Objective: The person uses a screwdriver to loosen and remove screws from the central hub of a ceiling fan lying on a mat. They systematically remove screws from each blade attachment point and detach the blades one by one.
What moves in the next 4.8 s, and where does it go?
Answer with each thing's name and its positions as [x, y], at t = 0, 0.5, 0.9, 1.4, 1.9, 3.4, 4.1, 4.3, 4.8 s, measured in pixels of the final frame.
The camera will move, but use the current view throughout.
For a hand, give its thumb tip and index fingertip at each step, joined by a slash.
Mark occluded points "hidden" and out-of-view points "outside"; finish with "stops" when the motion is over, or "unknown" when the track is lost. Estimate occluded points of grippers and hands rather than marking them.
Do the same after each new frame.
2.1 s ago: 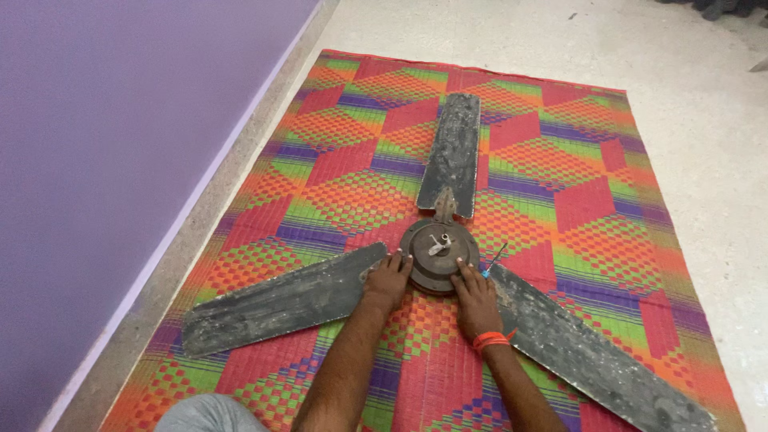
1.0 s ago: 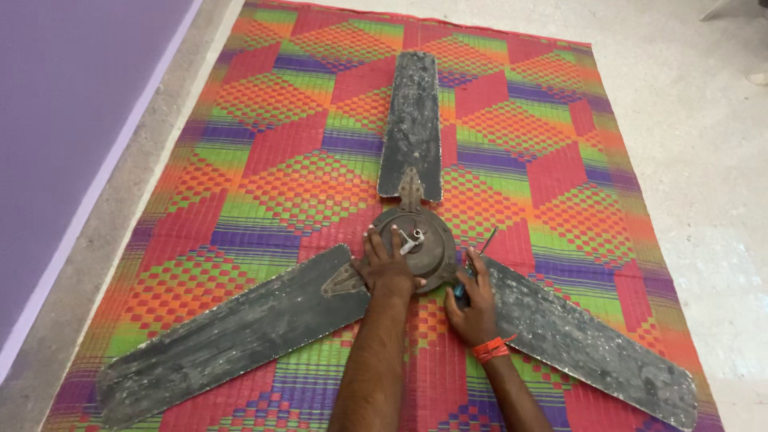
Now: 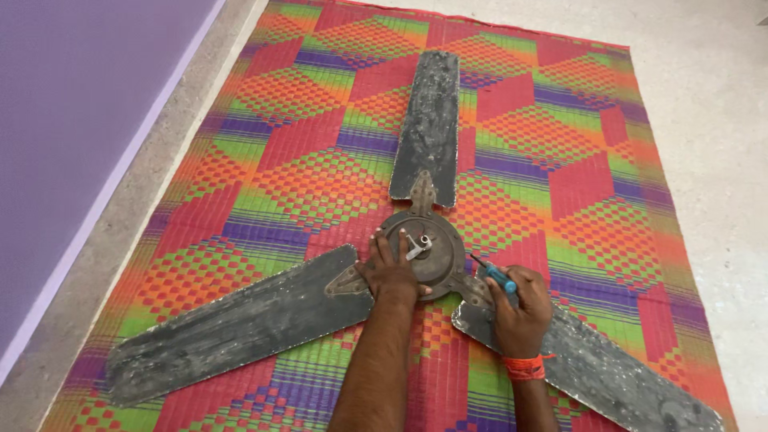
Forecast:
right hand: [490, 281]/[505, 272] [503, 283]/[523, 262] [506, 282]/[521, 259] [489, 277]/[508, 264] [484, 274]/[497, 260] [481, 276]/[491, 254] [477, 264]/[501, 247] [481, 261]/[502, 244] [486, 268]/[499, 247]

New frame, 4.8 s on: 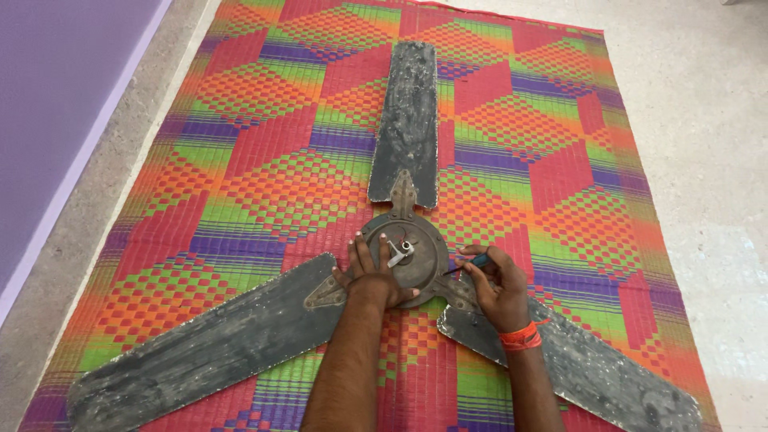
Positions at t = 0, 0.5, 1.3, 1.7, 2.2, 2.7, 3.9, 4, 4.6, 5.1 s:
left hand: [420, 295]/[380, 235] [417, 298]/[381, 236] [419, 298]/[382, 238] [427, 293]/[382, 241] [408, 278]/[373, 249] [419, 322]/[407, 285] [419, 316]/[401, 280] stops
right hand: [469, 266]/[481, 245] [476, 254]/[489, 243] [480, 259]/[481, 247] [468, 269]/[476, 253] [466, 278]/[475, 269] [467, 277]/[482, 265] [458, 275]/[465, 260] [457, 276]/[471, 259] [472, 268]/[484, 267] [492, 261]/[503, 261]

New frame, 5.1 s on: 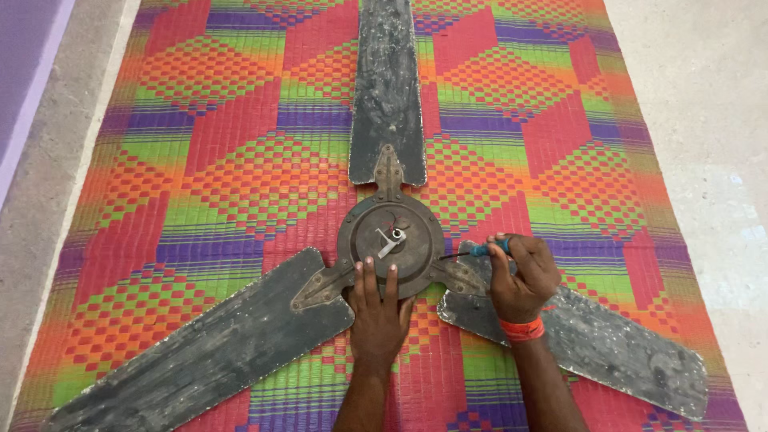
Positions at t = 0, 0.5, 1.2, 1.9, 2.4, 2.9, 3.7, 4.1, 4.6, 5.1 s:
blue-handled screwdriver: [472, 251] [463, 252] [484, 273] [462, 271] [456, 273] stops
left hand: [416, 299]/[392, 266] [416, 300]/[394, 266] [413, 300]/[390, 268] [415, 301]/[392, 267] [415, 301]/[393, 268] [414, 302]/[392, 268] [405, 298]/[394, 267] [406, 299]/[394, 267] [401, 298]/[393, 267] [400, 298]/[392, 266]
right hand: [491, 242]/[503, 241] [474, 253]/[479, 247] [484, 270]/[516, 251] [460, 269]/[480, 254] [452, 273]/[474, 258] [453, 272]/[466, 261] [459, 274]/[471, 272] [457, 274]/[468, 272] [467, 277]/[483, 277] [470, 277]/[478, 277]

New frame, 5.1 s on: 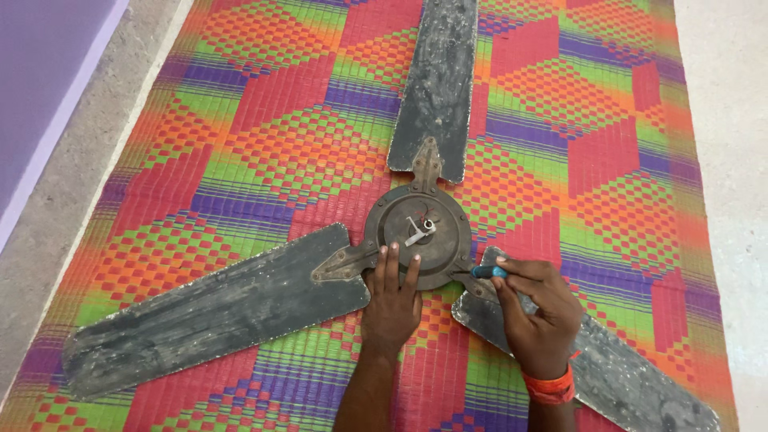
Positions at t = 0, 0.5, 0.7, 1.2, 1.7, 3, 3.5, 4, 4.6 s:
left hand: [417, 288]/[416, 255] [440, 301]/[416, 255] [445, 308]/[416, 253] [442, 311]/[413, 254] [450, 315]/[410, 255] stops
right hand: [498, 277]/[507, 279] [509, 273]/[503, 266] [509, 273]/[506, 266] [506, 272]/[523, 271] [502, 277]/[522, 270] [509, 278]/[523, 280] stops

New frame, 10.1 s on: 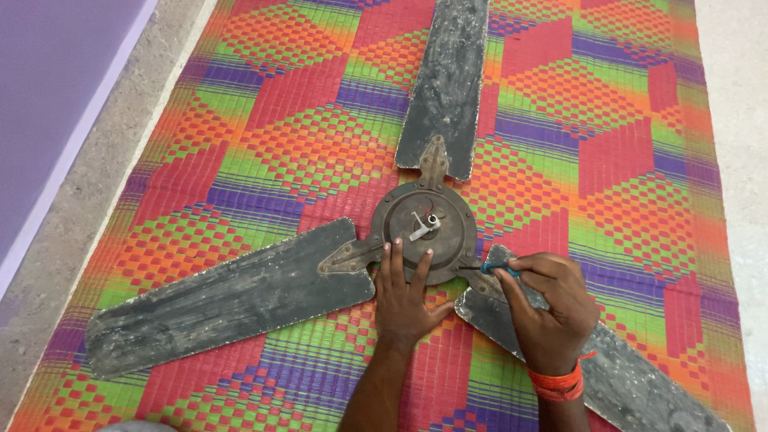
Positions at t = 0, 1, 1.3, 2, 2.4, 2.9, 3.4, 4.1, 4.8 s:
blue-handled screwdriver: [487, 269] [498, 255] [499, 257] [497, 255] [497, 254] [498, 256] [490, 254] [483, 256] [506, 254]
right hand: [498, 272]/[518, 276] [517, 264]/[533, 275] [516, 264]/[529, 273] [518, 262]/[527, 271] [516, 263]/[527, 274] [513, 263]/[532, 269] [504, 262]/[517, 277] [489, 266]/[498, 273] [501, 251]/[535, 239]

